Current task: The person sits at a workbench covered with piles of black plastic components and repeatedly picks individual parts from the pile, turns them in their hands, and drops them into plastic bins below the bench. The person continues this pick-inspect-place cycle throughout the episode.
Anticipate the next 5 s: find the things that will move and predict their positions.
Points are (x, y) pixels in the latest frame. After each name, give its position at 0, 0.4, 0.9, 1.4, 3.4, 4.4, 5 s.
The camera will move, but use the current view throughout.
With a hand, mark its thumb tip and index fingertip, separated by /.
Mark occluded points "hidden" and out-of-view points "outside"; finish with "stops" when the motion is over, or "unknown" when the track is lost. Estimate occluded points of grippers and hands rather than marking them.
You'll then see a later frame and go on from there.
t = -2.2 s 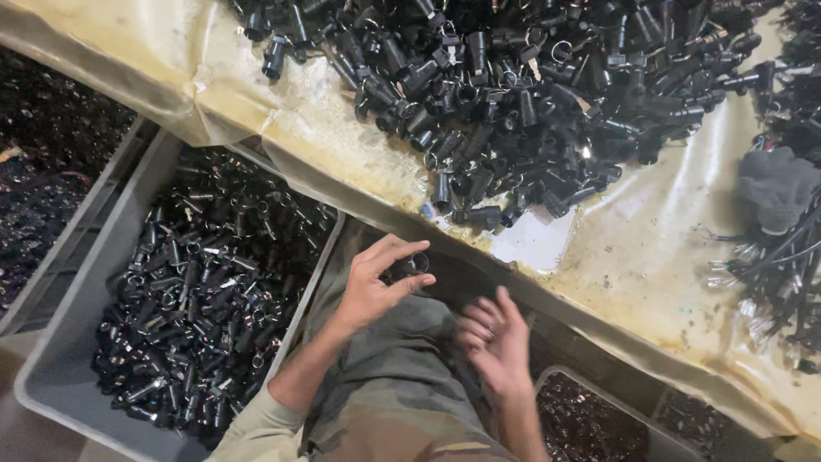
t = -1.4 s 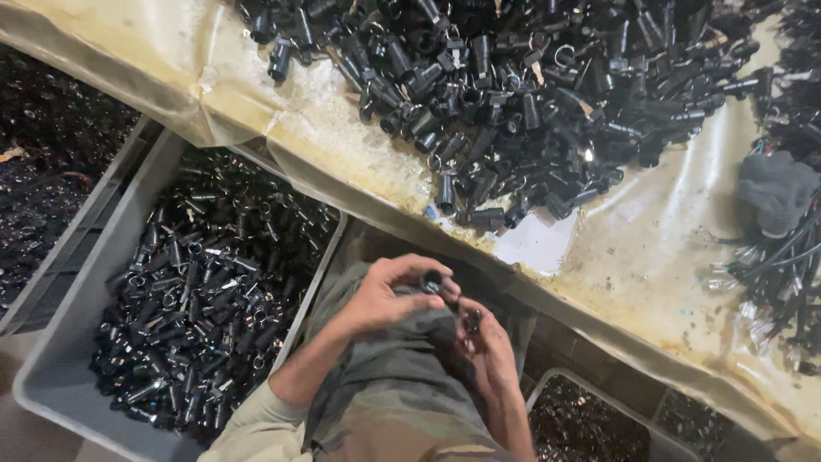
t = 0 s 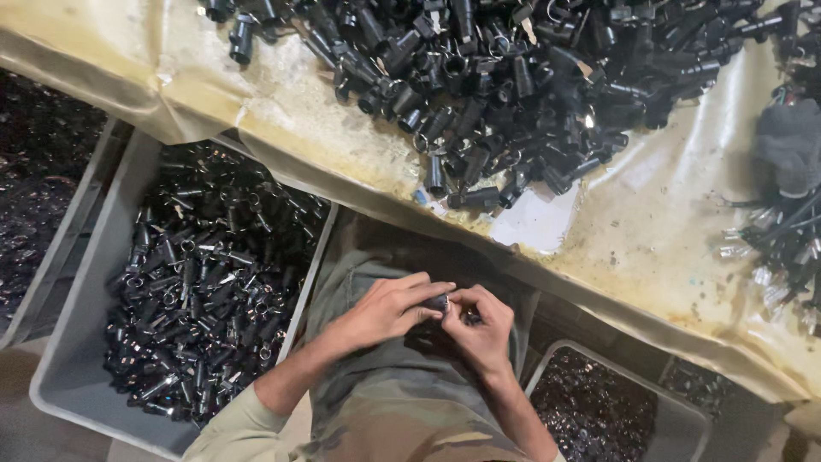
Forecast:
black lock barrel: (435, 175) (435, 175) (439, 168) (438, 262) hidden hidden hidden
handful of small black switch inserts: (468, 314) (452, 304) (459, 318) (468, 315) hidden hidden hidden
left hand: (434, 317)/(451, 283) (419, 294)/(421, 268) (419, 193)/(456, 174) (459, 293)/(442, 245) outside (518, 145)/(522, 125) (559, 172)/(567, 157)
right hand: (451, 304)/(454, 299) (453, 288)/(447, 282) (461, 294)/(442, 311) (473, 308)/(465, 289) (535, 354)/(543, 353) (588, 359)/(595, 370) (644, 405)/(636, 392)

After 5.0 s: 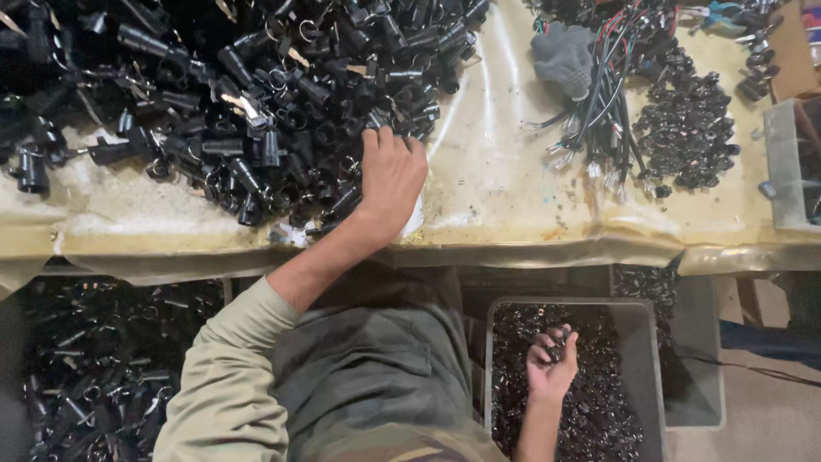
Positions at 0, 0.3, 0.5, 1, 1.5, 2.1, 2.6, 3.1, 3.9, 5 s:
black lock barrel: hidden hidden hidden (406, 142) (391, 259) (336, 295) (356, 318) (349, 329) hidden hidden
black lock barrel: (251, 209) (251, 209) (251, 209) (251, 209) (251, 209) (251, 209) (251, 209) (251, 209) (238, 220) (341, 327)
handful of small black switch inserts: (554, 345) (491, 354) (568, 300) (478, 283) (415, 329) (404, 319) (400, 308) (387, 325) (389, 336) (388, 324)
left hand: (407, 162)/(406, 146) (410, 169)/(409, 149) (412, 160)/(411, 148) (426, 153)/(410, 126) (388, 277)/(396, 234) (348, 313)/(346, 273) (368, 335)/(359, 287) (361, 347)/(356, 303) (270, 222)/(244, 200) (361, 345)/(355, 304)
right hand: (582, 323)/(571, 315) (502, 317)/(485, 315) (568, 256)/(561, 259) (478, 242)/(471, 249) (423, 297)/(399, 303) (412, 299)/(391, 294) (379, 320)/(389, 301) (370, 331)/(370, 324) (390, 310)/(372, 308) (370, 330)/(368, 319)

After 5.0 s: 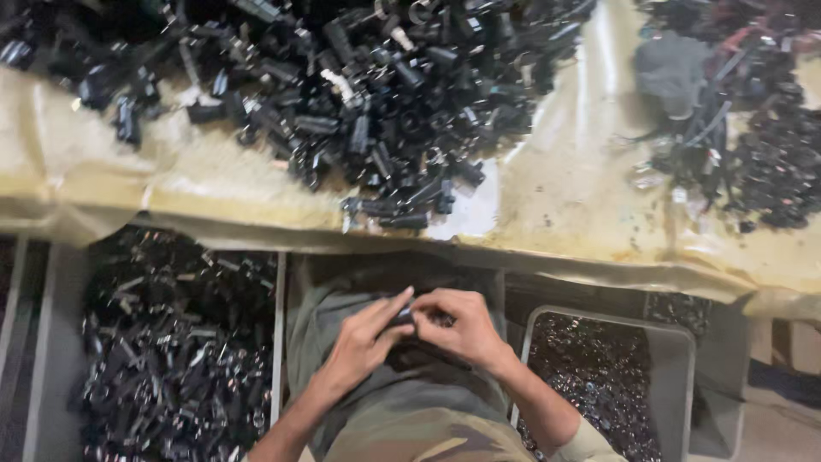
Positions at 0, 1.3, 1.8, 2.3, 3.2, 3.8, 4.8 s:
black lock barrel: hidden (398, 266) (406, 300) (414, 301) hidden hidden hidden
black lock barrel: (405, 222) (405, 222) (405, 222) (405, 222) (377, 216) (423, 299) (278, 304)
handful of small black switch inserts: (437, 317) (443, 324) (448, 296) (447, 304) (400, 323) (441, 304) (424, 309)
left hand: (409, 334)/(410, 293) (394, 261)/(406, 239) (411, 320)/(414, 273) (417, 317)/(424, 274) (367, 239)/(386, 208) (408, 304)/(407, 269) (302, 289)/(285, 282)
right hand: (420, 320)/(419, 309) (448, 313)/(437, 302) (421, 298)/(427, 291) (431, 301)/(433, 291) (407, 313)/(391, 307) (437, 301)/(434, 293) (432, 300)/(417, 295)

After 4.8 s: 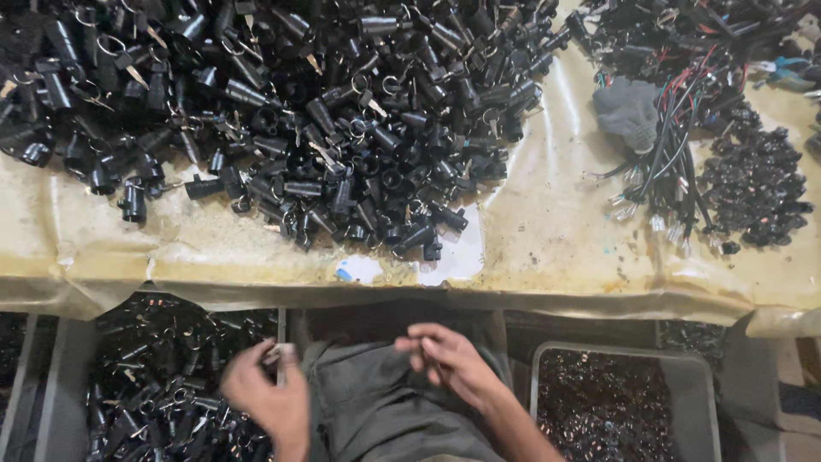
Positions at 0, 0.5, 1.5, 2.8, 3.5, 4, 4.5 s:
black lock barrel: (414, 237) (407, 233) (404, 345) hidden hidden hidden hidden
black lock barrel: hidden hidden (363, 236) (368, 227) (368, 228) (418, 341) (412, 362)
handful of small black switch inserts: (425, 354) (425, 382) (435, 339) hidden (465, 350) (444, 336) (443, 357)
left hand: (302, 344)/(285, 338) (408, 246)/(417, 214) (411, 359)/(412, 314) (393, 248)/(403, 217) (386, 221)/(371, 201) (427, 362)/(424, 309) (421, 379)/(420, 327)
right hand: (432, 344)/(417, 340) (415, 383)/(405, 373) (422, 343)/(423, 332) (615, 352)/(612, 314) (476, 359)/(463, 333) (436, 343)/(443, 336) (422, 367)/(419, 361)

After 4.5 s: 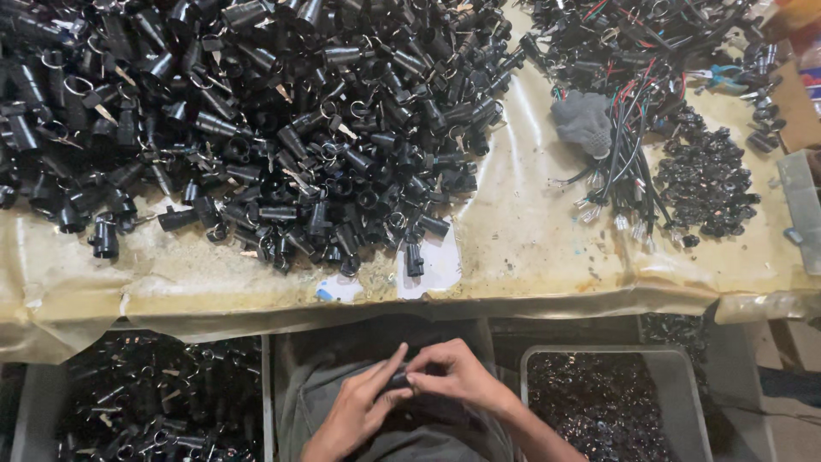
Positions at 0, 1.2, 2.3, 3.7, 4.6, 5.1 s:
black lock barrel: hidden hidden hidden (386, 289) (391, 377) (385, 396)
handful of small black switch inserts: hidden hidden (535, 410) (533, 384) (425, 367) (433, 385)
left hand: (409, 395)/(405, 343) (340, 203)/(308, 178) (335, 209)/(306, 177) (396, 300)/(395, 266) (404, 393)/(396, 342) (398, 402)/(395, 369)
right hand: (409, 382)/(406, 377) (507, 398)/(538, 395) (516, 387)/(512, 382) (551, 362)/(529, 351) (413, 375)/(409, 369) (414, 385)/(410, 382)

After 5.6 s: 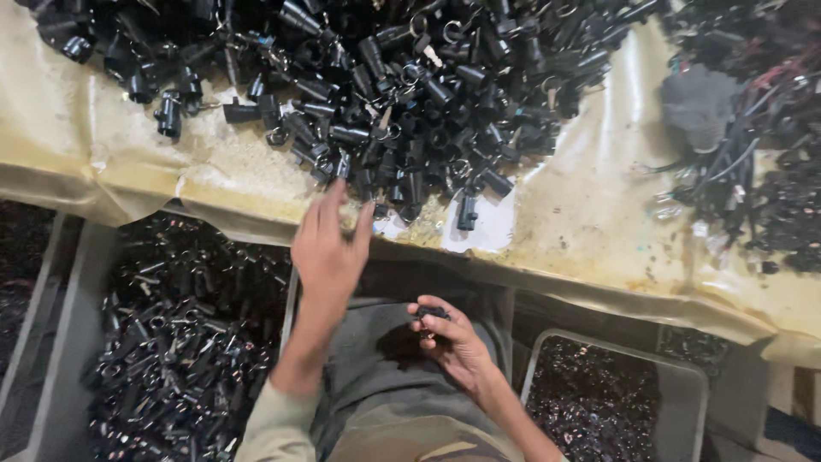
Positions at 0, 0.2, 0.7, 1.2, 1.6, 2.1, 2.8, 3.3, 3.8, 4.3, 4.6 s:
black lock barrel: (341, 167) (347, 163) (411, 285) (416, 323) (369, 311) hidden hidden hidden hidden hidden hidden
black lock barrel: hidden hidden (400, 190) (400, 190) (400, 190) (394, 189) (419, 310) (408, 325) hidden hidden hidden
black lock barrel: hidden hidden hidden hidden hidden hidden (397, 179) (397, 179) (397, 179) (386, 177) (408, 266)
handful of small black switch inserts: (431, 318) (445, 317) (457, 320) (450, 324) (436, 319) (439, 323) (458, 306) (444, 325) (437, 338) (439, 325) (430, 335)
left hand: (367, 208)/(344, 184) (376, 183)/(358, 153) (422, 298)/(421, 254) (418, 340)/(421, 288) (381, 309)/(375, 288) (426, 197)/(397, 171) (426, 328)/(431, 283) (415, 347)/(416, 303) (292, 278)/(283, 270) (393, 192)/(370, 176) (406, 270)/(410, 247)
right hand: (429, 321)/(424, 302) (454, 314)/(445, 297) (453, 313)/(447, 298) (431, 323)/(435, 314) (438, 297)/(426, 296) (450, 299)/(433, 283) (441, 308)/(446, 302) (422, 333)/(420, 326) (434, 314)/(420, 323) (448, 316)/(439, 309) (422, 331)/(424, 326)

